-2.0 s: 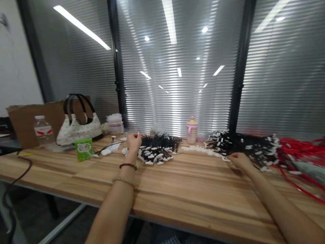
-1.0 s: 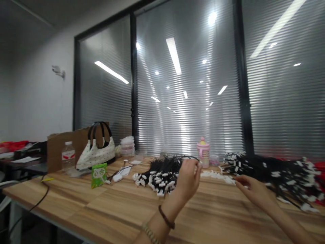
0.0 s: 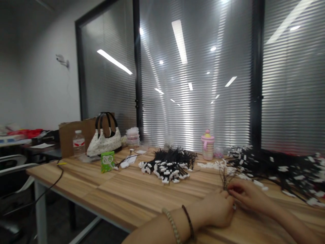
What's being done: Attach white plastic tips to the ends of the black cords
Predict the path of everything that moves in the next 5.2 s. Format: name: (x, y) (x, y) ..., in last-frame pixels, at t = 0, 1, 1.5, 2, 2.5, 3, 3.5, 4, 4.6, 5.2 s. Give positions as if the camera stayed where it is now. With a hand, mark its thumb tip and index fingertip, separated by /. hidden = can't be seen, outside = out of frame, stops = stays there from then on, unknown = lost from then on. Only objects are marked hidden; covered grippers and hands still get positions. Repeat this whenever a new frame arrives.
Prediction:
bundle of black cords: (225, 183) (225, 182) (226, 182) (227, 182) (223, 186) (220, 171) (233, 180) (225, 178) (224, 173) (197, 185)
left hand: (235, 212)/(232, 203) (233, 212)/(231, 204) (232, 210)/(232, 204) (237, 209)/(239, 207) (214, 187)/(212, 185) (206, 169)/(210, 164) (234, 188)/(238, 188) (225, 170)/(224, 168) (226, 172)/(231, 168) (189, 141)/(191, 143)
right hand: (230, 191)/(228, 193) (230, 195)/(226, 194) (230, 196)/(226, 196) (233, 198)/(231, 200) (235, 182)/(238, 186) (234, 175)/(236, 178) (231, 178)/(231, 183) (230, 181)/(226, 187) (229, 181)/(224, 177) (262, 181)/(258, 177)

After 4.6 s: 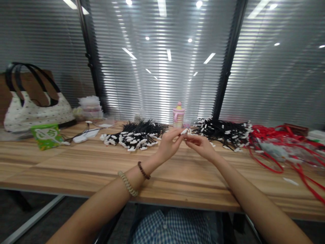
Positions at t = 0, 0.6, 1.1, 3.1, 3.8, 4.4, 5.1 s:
bundle of black cords: (184, 137) (158, 149) (173, 170) (186, 172) stops
left hand: (185, 135)/(189, 132) (153, 109)/(155, 110) (180, 143)/(178, 147) (187, 141)/(185, 144) (187, 142)/(189, 141) stops
right hand: (187, 143)/(184, 141) (211, 142)/(210, 140) (209, 147)/(209, 146) (187, 143)/(188, 143) (187, 143)/(186, 143) (183, 144)/(184, 146) (190, 143)/(189, 143)

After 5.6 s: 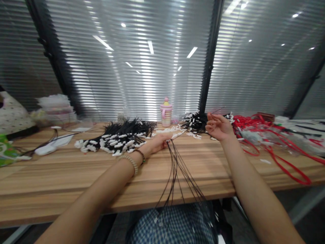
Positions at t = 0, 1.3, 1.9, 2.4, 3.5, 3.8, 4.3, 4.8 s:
right hand: (213, 116)/(210, 114) (181, 141)/(180, 145) (181, 140)/(181, 145) (179, 138)/(177, 141) (180, 140)/(177, 144) (179, 140)/(176, 144) (178, 139)/(177, 142) (177, 139)/(178, 142)

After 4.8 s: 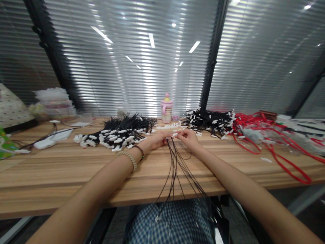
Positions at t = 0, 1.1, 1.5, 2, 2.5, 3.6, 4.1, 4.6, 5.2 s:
bundle of black cords: (177, 167) (177, 165) (169, 151) (167, 147) (170, 150) (173, 161) (177, 166) (174, 168) (178, 171)
left hand: (175, 135)/(173, 136) (175, 134)/(172, 136) (168, 132)/(165, 138) (168, 133)/(165, 139) (169, 132)/(166, 137) (168, 136)/(166, 142) (169, 136)/(167, 142) stops
right hand: (177, 135)/(179, 138) (177, 134)/(178, 137) (172, 136)/(171, 137) (172, 136)/(170, 138) (172, 136)/(170, 137) (173, 138)/(174, 141) stops

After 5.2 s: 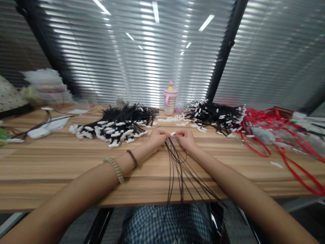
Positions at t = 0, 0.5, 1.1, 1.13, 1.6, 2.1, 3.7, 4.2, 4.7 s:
bundle of black cords: (179, 169) (181, 170) (182, 170) (182, 170) (181, 170) (179, 170) (171, 170) (162, 172) (158, 172)

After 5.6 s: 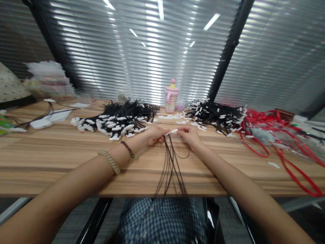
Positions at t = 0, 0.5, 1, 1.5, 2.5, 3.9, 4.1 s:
bundle of black cords: (170, 164) (177, 167) (178, 168) (177, 167) (173, 146) (168, 158) (169, 156)
small white plastic tip: (174, 131) (172, 132) (173, 132) (174, 133) (178, 123) (172, 134) (172, 129)
left hand: (171, 130)/(168, 135) (175, 130)/(171, 136) (175, 131)/(170, 137) (175, 132)/(169, 138) (164, 115)/(167, 114) (175, 133)/(171, 138) (172, 128)/(170, 131)
right hand: (177, 132)/(176, 130) (175, 133)/(174, 131) (177, 135)/(175, 136) (176, 136)/(175, 135) (181, 126)/(180, 125) (173, 132)/(175, 135) (175, 133)/(177, 141)

